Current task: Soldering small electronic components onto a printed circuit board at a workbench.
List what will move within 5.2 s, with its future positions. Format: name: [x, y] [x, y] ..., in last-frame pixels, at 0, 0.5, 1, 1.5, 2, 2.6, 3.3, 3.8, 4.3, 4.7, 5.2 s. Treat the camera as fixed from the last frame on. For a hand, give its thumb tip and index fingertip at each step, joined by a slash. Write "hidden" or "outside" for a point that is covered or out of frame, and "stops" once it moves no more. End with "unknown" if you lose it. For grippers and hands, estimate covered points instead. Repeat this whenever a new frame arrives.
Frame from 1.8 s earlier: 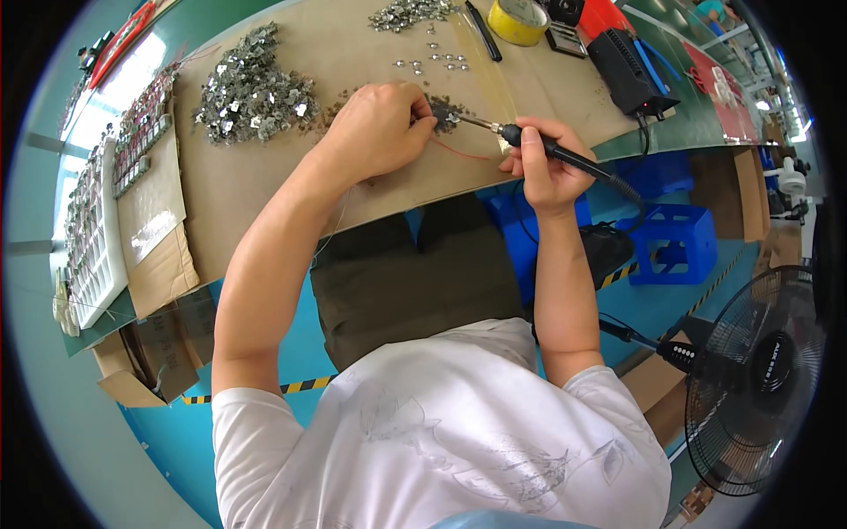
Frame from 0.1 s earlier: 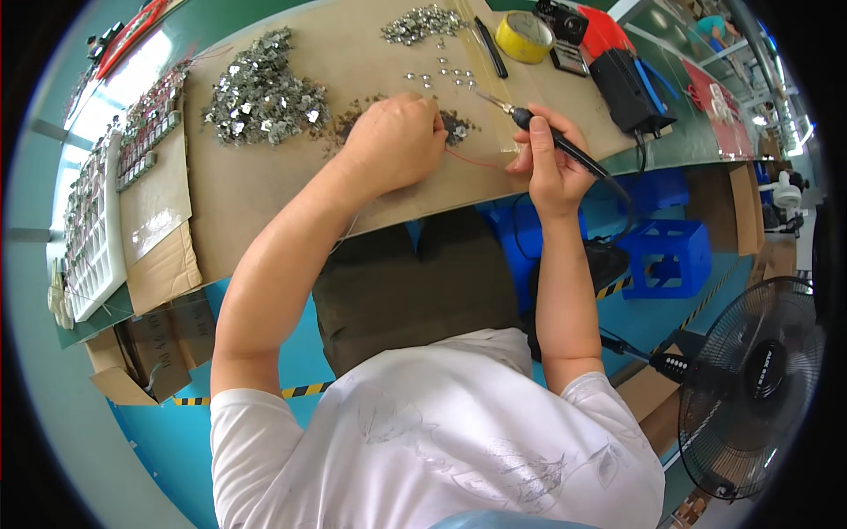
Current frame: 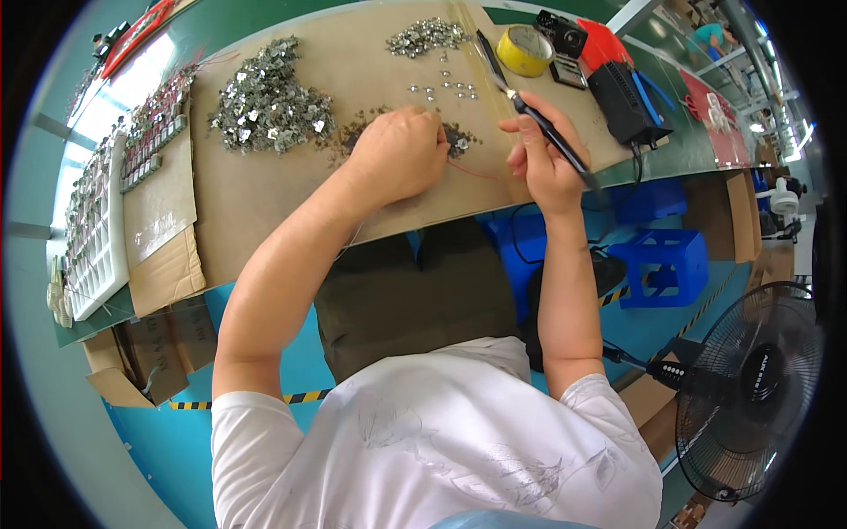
black soldering iron: [543, 126] [515, 116] [509, 144] [511, 148] [504, 147] [510, 144] [512, 149] [546, 177] stops
small circuit board with red wires and motor: [455, 156] [478, 159] [450, 156] [453, 161] [445, 159] [415, 148] [431, 119] [455, 137] stops
thin silver solder wire: [355, 235] [349, 238] [344, 240] [347, 242] [345, 233] [332, 258] [363, 233] stops
left hand: [439, 144]/[430, 141] [449, 153]/[438, 154] [436, 143]/[427, 140] [439, 145]/[429, 139] [432, 148]/[425, 141] [410, 133]/[401, 126] [444, 120]/[434, 115] [448, 137]/[439, 131] stops
right hand: [521, 118]/[520, 99] [491, 101]/[481, 80] [488, 138]/[484, 115] [492, 142]/[488, 119] [490, 142]/[484, 118] [489, 142]/[486, 117] [492, 142]/[495, 120] [534, 162]/[530, 159] [528, 165]/[523, 163] stops

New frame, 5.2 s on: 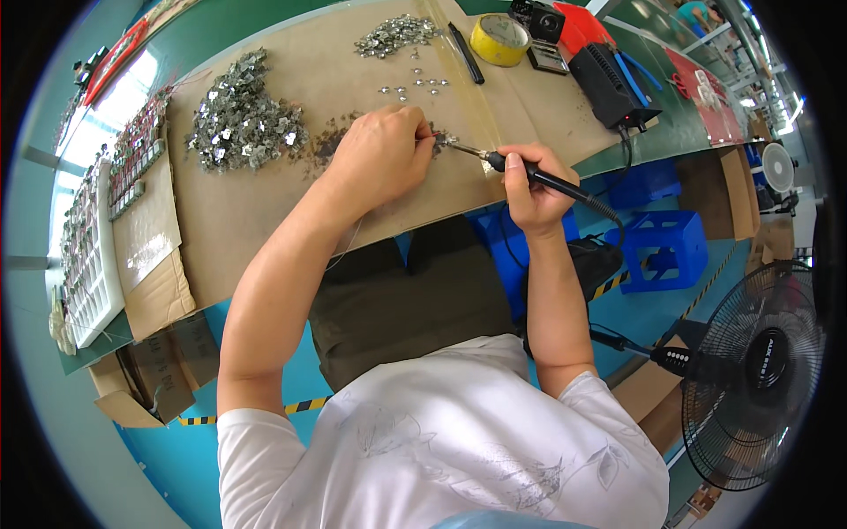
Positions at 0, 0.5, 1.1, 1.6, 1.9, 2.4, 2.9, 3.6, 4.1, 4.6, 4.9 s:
left hand: [427, 140]/[416, 136] [428, 129]/[420, 127] [418, 124]/[415, 116] [429, 139]/[423, 132] [430, 139]/[424, 133] [416, 129]/[417, 120] [418, 132]/[409, 126] [425, 139]/[416, 135] [430, 142]/[421, 138] stops

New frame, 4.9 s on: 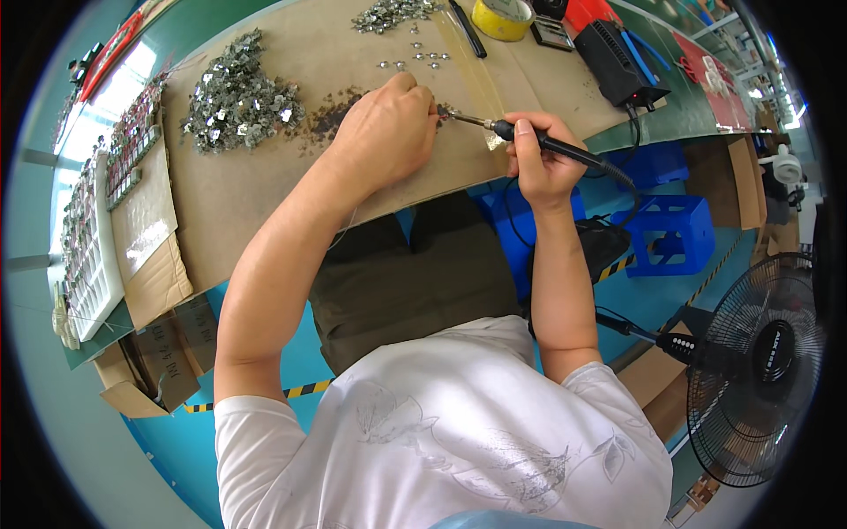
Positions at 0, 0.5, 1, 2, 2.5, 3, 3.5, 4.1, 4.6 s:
black soldering iron: [536, 138] [549, 130] [521, 45] [361, 29] [374, 40] [415, 38] [402, 39] [377, 72] [396, 71]
small circuit board with red wires and motor: [441, 112] [445, 111] [453, 114] hidden hidden hidden [456, 110] [355, 119] [371, 115]
left hand: [432, 117]/[424, 114] [434, 117]/[427, 113] [437, 127]/[431, 122] [440, 135]/[437, 120] [440, 133]/[434, 121] [449, 133]/[442, 126] [439, 127]/[432, 120] [346, 69]/[337, 70] [351, 80]/[351, 73]
right hand: [516, 122]/[510, 119] [531, 113]/[522, 109] [496, 31]/[490, 5] [331, 49]/[320, 38] [362, 68]/[340, 46] [381, 49]/[358, 37] [371, 70]/[351, 48] [360, 81]/[343, 55] [371, 72]/[356, 51]

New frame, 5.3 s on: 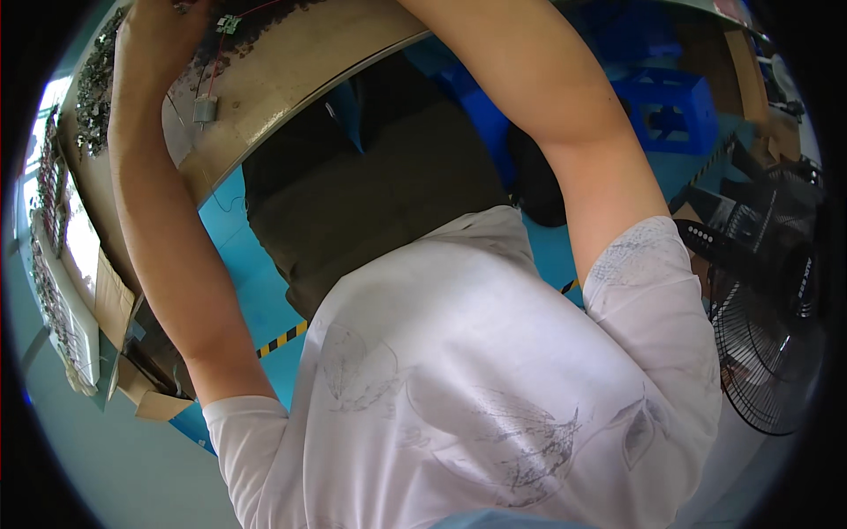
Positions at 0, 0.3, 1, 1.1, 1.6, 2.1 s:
left hand: outside outside outside [165, 3]/outside [153, 19]/[145, 16] [160, 145]/[155, 135]

